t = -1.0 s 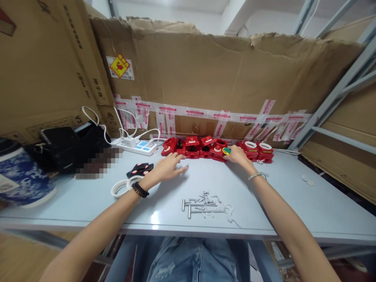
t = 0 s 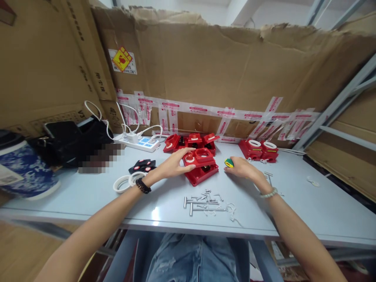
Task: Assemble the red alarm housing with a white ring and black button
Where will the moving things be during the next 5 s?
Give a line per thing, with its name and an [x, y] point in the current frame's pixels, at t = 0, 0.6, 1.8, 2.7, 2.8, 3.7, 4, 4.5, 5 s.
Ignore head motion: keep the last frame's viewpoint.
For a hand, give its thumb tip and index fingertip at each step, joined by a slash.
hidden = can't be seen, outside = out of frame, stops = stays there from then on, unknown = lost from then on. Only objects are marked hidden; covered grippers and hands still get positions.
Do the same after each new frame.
red alarm housing cover: [198, 157] [201, 153] [217, 166] [218, 164] [218, 164] [218, 161] [218, 161] [217, 161] [221, 160]
white plastic ring: [137, 178] [137, 178] [164, 162] [205, 160] [204, 160] [206, 158] stops
green and yellow screwdriver: [229, 163] [234, 183] stops
left hand: [194, 166]/[197, 150] [194, 165]/[195, 145] [170, 175]/[169, 153] [210, 181]/[205, 150] [210, 182]/[205, 151] [211, 171]/[211, 148] [212, 177]/[208, 150] [212, 178]/[206, 151] [212, 174]/[208, 149]
right hand: [226, 168]/[230, 168] [214, 167]/[215, 148] [221, 162]/[214, 144] [217, 165]/[217, 143] [218, 166]/[217, 143] [217, 173]/[221, 142] [215, 176]/[220, 144] [212, 181]/[222, 144] [214, 181]/[225, 142]

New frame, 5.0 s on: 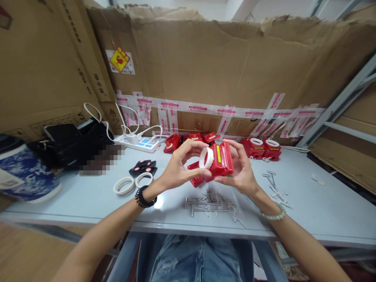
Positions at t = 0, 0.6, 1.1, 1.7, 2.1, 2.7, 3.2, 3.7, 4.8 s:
red alarm housing cover: [221, 160] [220, 162] [220, 163] [220, 165] [219, 174] [220, 167] [220, 172] [221, 161] [213, 167]
white plastic ring: [206, 159] [206, 161] [206, 161] [206, 164] [207, 167] [208, 160] [209, 163] [208, 160] [203, 163]
left hand: [212, 175]/[207, 149] [211, 180]/[207, 150] [211, 182]/[208, 151] [209, 189]/[209, 155] [206, 185]/[215, 162] [210, 175]/[212, 150] [206, 175]/[217, 153] [210, 170]/[210, 152] [207, 155]/[201, 169]
right hand: [214, 182]/[225, 142] [212, 186]/[226, 143] [212, 186]/[228, 145] [213, 190]/[226, 147] [227, 180]/[216, 148] [222, 173]/[219, 145] [225, 172]/[217, 147] [215, 185]/[227, 141] [219, 173]/[217, 168]

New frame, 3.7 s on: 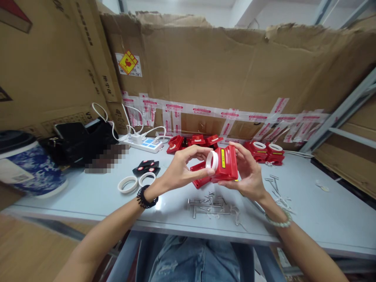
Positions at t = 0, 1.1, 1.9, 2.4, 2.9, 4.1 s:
red alarm housing cover: [226, 164] [217, 169] [224, 171] [226, 172] [223, 168] [225, 166]
left hand: [214, 172]/[214, 154] [211, 157]/[205, 170] [216, 174]/[221, 148] [218, 177]/[219, 151] [216, 177]/[214, 154] [216, 176]/[218, 150]
right hand: [218, 187]/[232, 144] [222, 175]/[222, 170] [229, 167]/[224, 147] [227, 177]/[226, 146] [216, 184]/[227, 146] [222, 182]/[229, 145]

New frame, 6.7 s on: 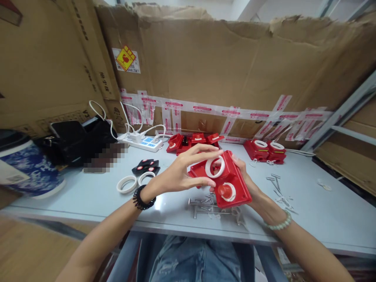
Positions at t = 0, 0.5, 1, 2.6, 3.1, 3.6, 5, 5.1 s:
red alarm housing cover: [227, 180] [235, 186] [226, 177] hidden [237, 185] hidden [235, 169] [231, 167]
white plastic ring: [215, 167] [218, 174] [216, 163] [219, 171] [221, 171] [223, 172] [218, 162] [217, 162]
left hand: [215, 186]/[225, 157] [212, 184]/[228, 167] [217, 184]/[222, 152] [214, 183]/[227, 163] [218, 188]/[224, 160] [215, 183]/[231, 164] [220, 186]/[217, 142] [223, 191]/[220, 145]
right hand: [231, 152]/[212, 167] [232, 161]/[214, 172] [235, 156]/[219, 161] unknown

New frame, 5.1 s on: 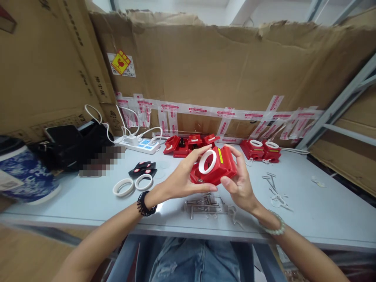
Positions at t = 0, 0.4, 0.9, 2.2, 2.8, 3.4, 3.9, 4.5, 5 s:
red alarm housing cover: [215, 165] [185, 150] [176, 160] [181, 170] stops
red alarm housing base: [196, 178] [196, 178] [200, 173] [202, 181] [202, 181] [202, 182] [203, 185] [206, 187] [206, 187]
white plastic ring: [207, 161] [185, 144] [178, 152] [183, 160] stops
black square button plate: hidden hidden hidden hidden hidden [179, 147] [210, 163] [210, 170] [212, 172]
left hand: [216, 190]/[213, 146] [188, 157]/[187, 134] [186, 161]/[178, 149] [163, 169]/[165, 160] [150, 164]/[144, 159] [178, 155]/[179, 144] [211, 173]/[214, 160] [211, 180]/[214, 167] [212, 182]/[218, 170]
right hand: [218, 175]/[225, 147] [211, 172]/[213, 153] [213, 177]/[212, 170] [217, 178]/[214, 182] [217, 178]/[214, 182] [217, 179]/[214, 183] [221, 181]/[222, 181] [218, 186]/[207, 162] [215, 191]/[211, 168]

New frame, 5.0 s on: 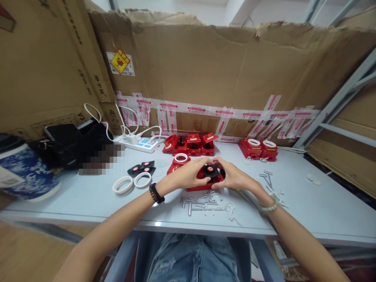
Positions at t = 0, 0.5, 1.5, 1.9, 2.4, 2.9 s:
left hand: [210, 179]/[215, 168] [207, 181]/[214, 172] [208, 181]/[215, 173] [173, 155]/[174, 150] [158, 162]/[153, 158] [166, 161]/[165, 156]

